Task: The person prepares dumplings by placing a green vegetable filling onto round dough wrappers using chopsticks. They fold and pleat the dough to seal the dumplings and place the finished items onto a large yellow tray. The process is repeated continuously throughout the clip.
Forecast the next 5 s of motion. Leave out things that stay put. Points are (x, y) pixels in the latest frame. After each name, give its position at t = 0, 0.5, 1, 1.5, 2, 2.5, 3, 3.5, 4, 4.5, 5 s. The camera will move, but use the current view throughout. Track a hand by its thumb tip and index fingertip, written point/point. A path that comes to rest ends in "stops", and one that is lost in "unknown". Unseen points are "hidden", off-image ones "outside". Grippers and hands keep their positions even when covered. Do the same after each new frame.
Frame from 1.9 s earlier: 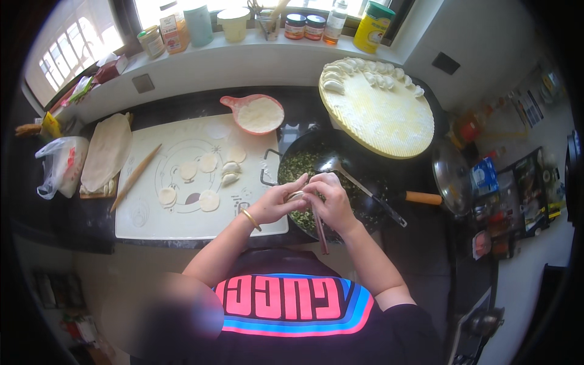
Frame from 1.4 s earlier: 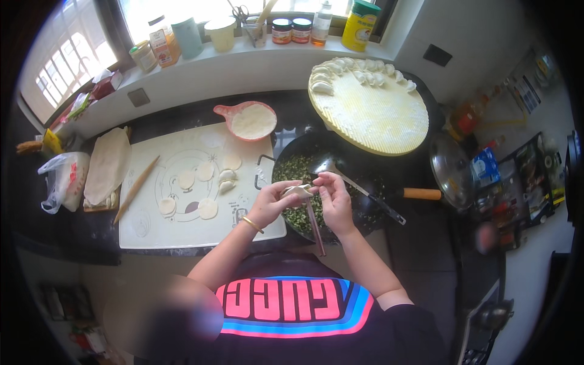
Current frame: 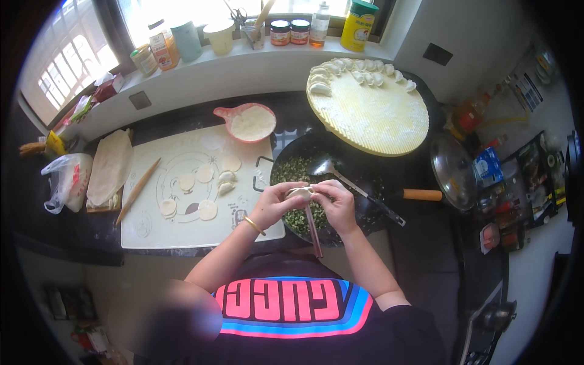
pleated dumpling with green filling: (299, 193) (300, 195) (302, 197) (303, 195) (303, 192) (304, 193) (306, 197) (308, 202) (303, 211) stops
left hand: (301, 198)/(305, 183) (304, 199)/(308, 185) (312, 205)/(309, 180) (312, 206)/(308, 181) (310, 204)/(311, 190) (307, 204)/(309, 184) (307, 205)/(311, 184) (309, 210)/(311, 196) (307, 210)/(302, 181) (304, 211)/(304, 184) (302, 212)/(304, 188)
right hand: (314, 194)/(316, 192) (315, 193)/(315, 191) (316, 194)/(315, 188) (315, 194)/(314, 192) (315, 191)/(315, 189) (313, 193)/(311, 191) (310, 192)/(310, 191) (311, 190)/(311, 189) (305, 194)/(307, 193) (302, 199)/(304, 198) (308, 203)/(309, 200)

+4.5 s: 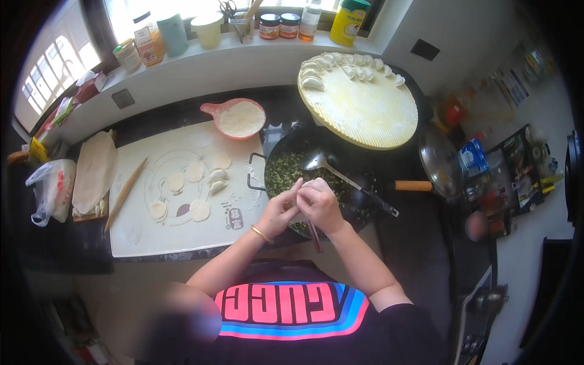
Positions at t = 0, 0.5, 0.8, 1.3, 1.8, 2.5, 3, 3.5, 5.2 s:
pleated dumpling with green filling: (298, 210) (300, 209) (299, 208) (299, 202) (307, 200) (316, 198) (326, 199) (328, 201) (227, 196)
left hand: (301, 207)/(300, 180) (299, 208)/(300, 184) (298, 208)/(298, 185) (297, 205)/(300, 182) (309, 209)/(311, 187) (319, 207)/(321, 187) (328, 207)/(330, 188) (332, 208)/(330, 188) (236, 203)/(238, 194)
right hand: (300, 195)/(302, 194) (305, 199)/(307, 195) (301, 195)/(303, 194) (305, 195)/(307, 194) (312, 197)/(313, 193) (323, 196)/(325, 196) (331, 196)/(332, 195) (337, 197)/(337, 197) (241, 213)/(251, 192)

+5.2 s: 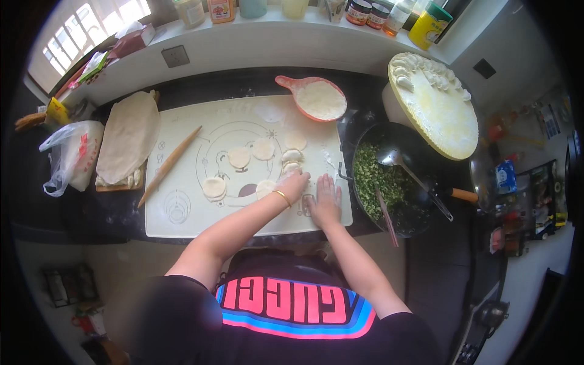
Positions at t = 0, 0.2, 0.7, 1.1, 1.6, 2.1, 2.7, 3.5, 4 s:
round dough wrapper: (295, 141) (295, 141) (295, 141) (295, 141) (292, 138) (332, 156) (386, 178) (354, 186) (350, 194)
pair of brown chopsticks: (387, 218) (387, 218) (387, 218) (387, 218) (387, 218) (387, 218) (387, 218) (423, 188) (417, 200)
left hand: (303, 188)/(306, 178) (296, 171)/(295, 162) (298, 172)/(297, 163) (299, 179)/(297, 171) (295, 138)/(291, 134) (330, 149)/(332, 144) (386, 167)/(384, 167) (349, 181)/(352, 170) (339, 185)/(351, 181)

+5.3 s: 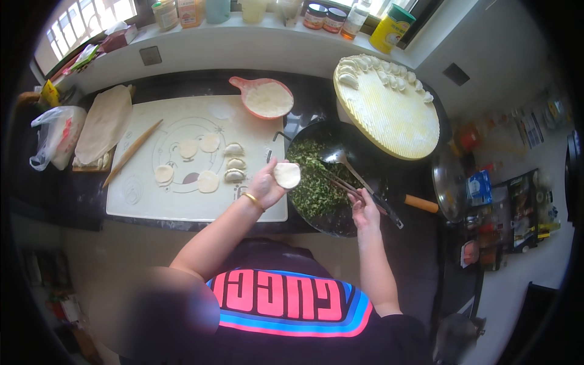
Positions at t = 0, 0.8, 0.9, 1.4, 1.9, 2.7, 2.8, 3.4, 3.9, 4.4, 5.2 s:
round dough wrapper: (287, 174) (307, 166) (306, 165) (305, 166) (309, 177) (310, 180) (311, 183) (307, 181) (308, 186) (303, 190) (303, 185)
pair of brown chopsticks: (348, 188) (349, 210) (353, 203) (368, 183) (362, 183) (364, 185) (365, 185) (360, 179) (355, 181) (356, 182) (323, 222)
left hand: (272, 157)/(289, 160) (290, 146)/(314, 149) (289, 145)/(313, 149) (284, 146)/(309, 152) (291, 149)/(316, 162) (295, 152)/(322, 167) (297, 155)/(323, 171) (291, 156)/(318, 168) (298, 157)/(324, 177) (293, 163)/(316, 182) (291, 160)/(317, 174)
right hand: (364, 189)/(358, 190) (346, 212)/(350, 207) (354, 208)/(357, 202) (389, 182)/(379, 181) (386, 179)/(377, 180) (385, 175)/(377, 179) (385, 174)/(377, 178) (382, 169)/(375, 174) (379, 166)/(370, 172) (371, 168)/(364, 175) (315, 197)/(318, 190)

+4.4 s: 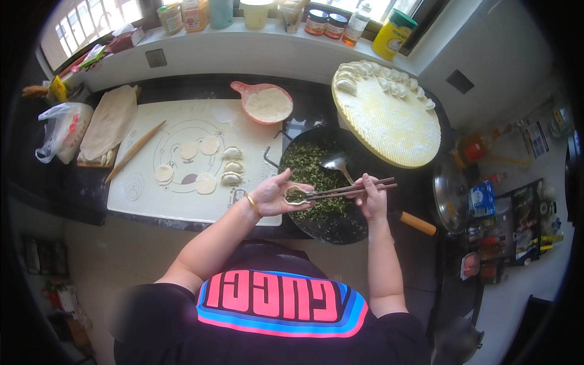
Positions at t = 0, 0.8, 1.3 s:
pair of brown chopsticks: (349, 190) (312, 228) (312, 228)
left hand: (288, 168)/(311, 188) (284, 165)/(310, 180) (303, 203)/(312, 180)
right hand: (366, 175)/(359, 183) (306, 203)/(309, 196) (307, 192)/(310, 186)

